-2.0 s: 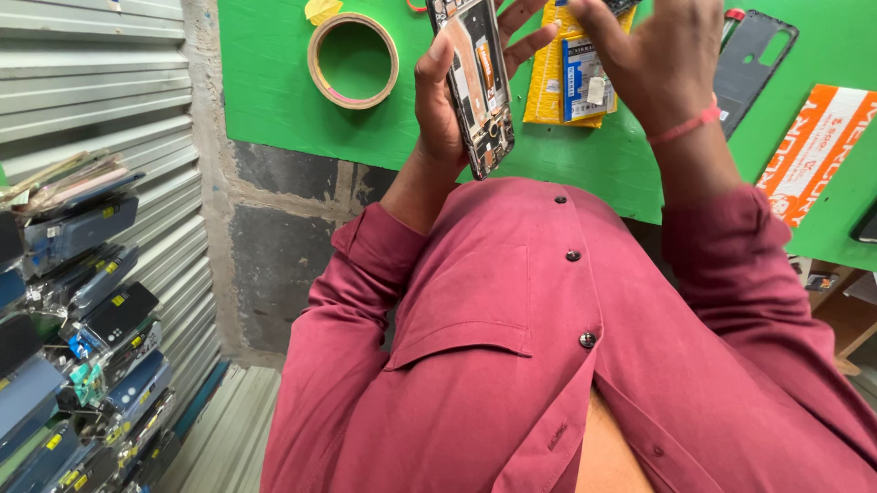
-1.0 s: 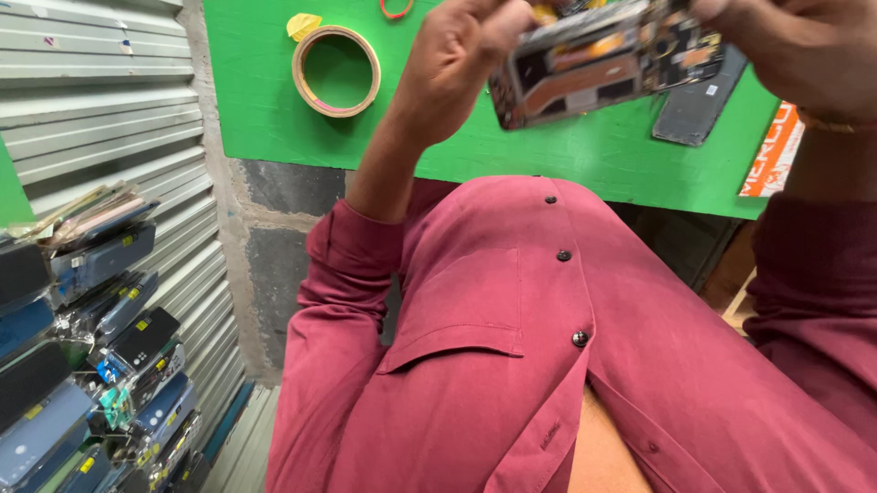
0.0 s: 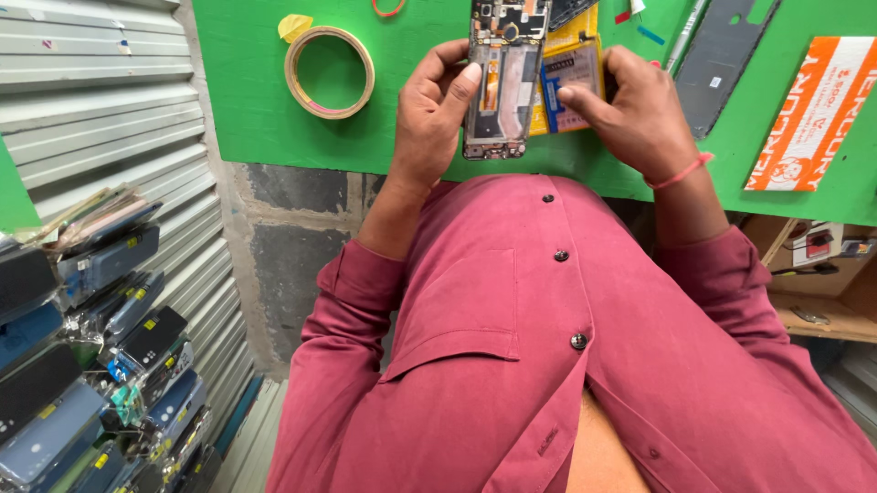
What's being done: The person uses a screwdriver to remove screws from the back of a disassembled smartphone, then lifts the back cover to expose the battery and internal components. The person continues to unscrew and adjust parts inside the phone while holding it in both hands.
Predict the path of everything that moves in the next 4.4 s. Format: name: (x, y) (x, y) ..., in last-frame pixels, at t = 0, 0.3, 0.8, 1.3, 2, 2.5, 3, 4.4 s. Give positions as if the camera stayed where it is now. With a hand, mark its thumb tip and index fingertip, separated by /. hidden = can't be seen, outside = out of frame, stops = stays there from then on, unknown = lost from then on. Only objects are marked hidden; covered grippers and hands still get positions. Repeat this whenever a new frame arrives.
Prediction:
opened smartphone with exposed internals: (503, 68) (519, 74) (551, 79) (580, 75) (576, 82) (562, 84) (540, 83) (548, 71)
yellow-edged phone battery with blue and white label: (571, 88) (654, 67) (661, 53) (650, 18) (641, 21) (655, 50) (670, 49) (561, 104)
left hand: (474, 70)/(480, 44) (491, 75)/(496, 51) (520, 86)/(527, 61) (549, 97)/(551, 50) (546, 100)/(548, 37) (531, 88)/(536, 41) (533, 74)/(528, 47) (540, 87)/(538, 42)
right hand: (567, 95)/(596, 80) (649, 69)/(669, 69) (668, 51)/(705, 17) (589, 59)/outside (565, 63)/(618, 2) (653, 40)/(692, 12) (669, 43)/(684, 28) (567, 88)/(592, 64)

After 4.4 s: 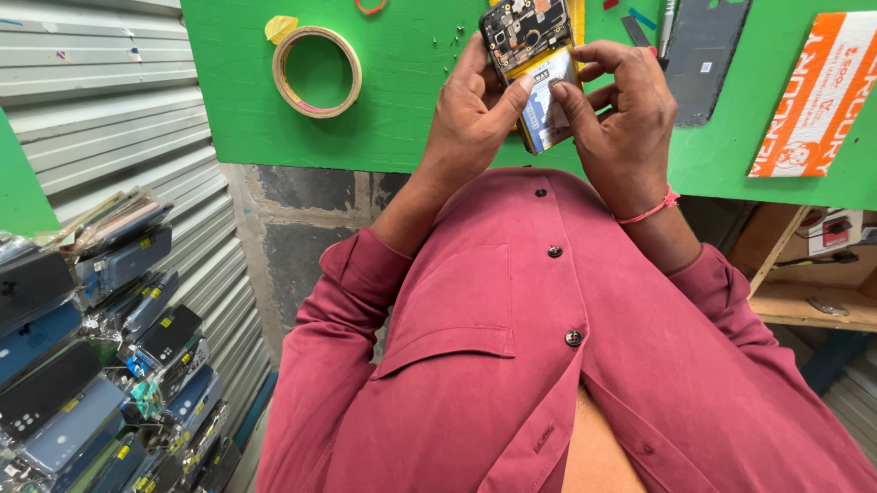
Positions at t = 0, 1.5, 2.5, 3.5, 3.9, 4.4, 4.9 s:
opened smartphone with exposed internals: (537, 66) (532, 60) (533, 66) (540, 55) (531, 48) (530, 45) (525, 58)
yellow-edged phone battery with blue and white label: (550, 100) (543, 86) (543, 79) (548, 77) (534, 82) (530, 90) (579, 58)
left hand: (530, 82)/(526, 37) (519, 71)/(516, 19) (510, 70)/(503, 8) (511, 93)/(505, 13) (505, 79)/(514, 27) (512, 81)/(512, 24) (524, 75)/(508, 20)
right hand: (556, 82)/(581, 57) (565, 87)/(586, 72) (570, 97)/(567, 57) (545, 94)/(575, 73) (534, 100)/(578, 53) (522, 102)/(571, 44) (593, 60)/(589, 52)

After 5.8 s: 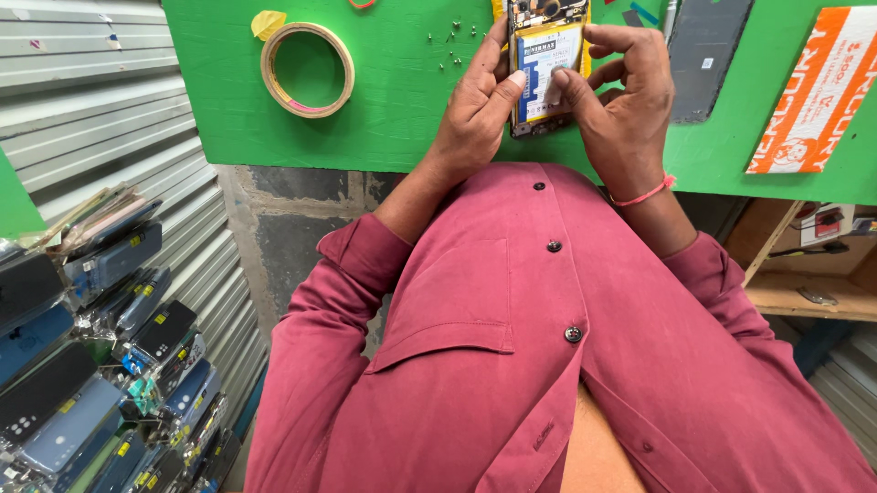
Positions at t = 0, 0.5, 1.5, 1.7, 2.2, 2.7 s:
opened smartphone with exposed internals: (547, 52) (551, 57) (552, 65) (552, 63) (532, 57) (523, 59)
yellow-edged phone battery with blue and white label: (548, 74) (551, 82) (548, 98) (546, 97) (537, 74) (527, 75)
left hand: (520, 76)/(513, 10) (522, 83)/(524, 14) (540, 73)/(543, 31) (542, 64)/(545, 37) (518, 39)/(521, 15) (500, 46)/(507, 27)
right hand: (557, 72)/(592, 36) (578, 60)/(586, 33) (565, 66)/(587, 57) (570, 67)/(589, 43) (563, 98)/(569, 52) (559, 121)/(565, 69)

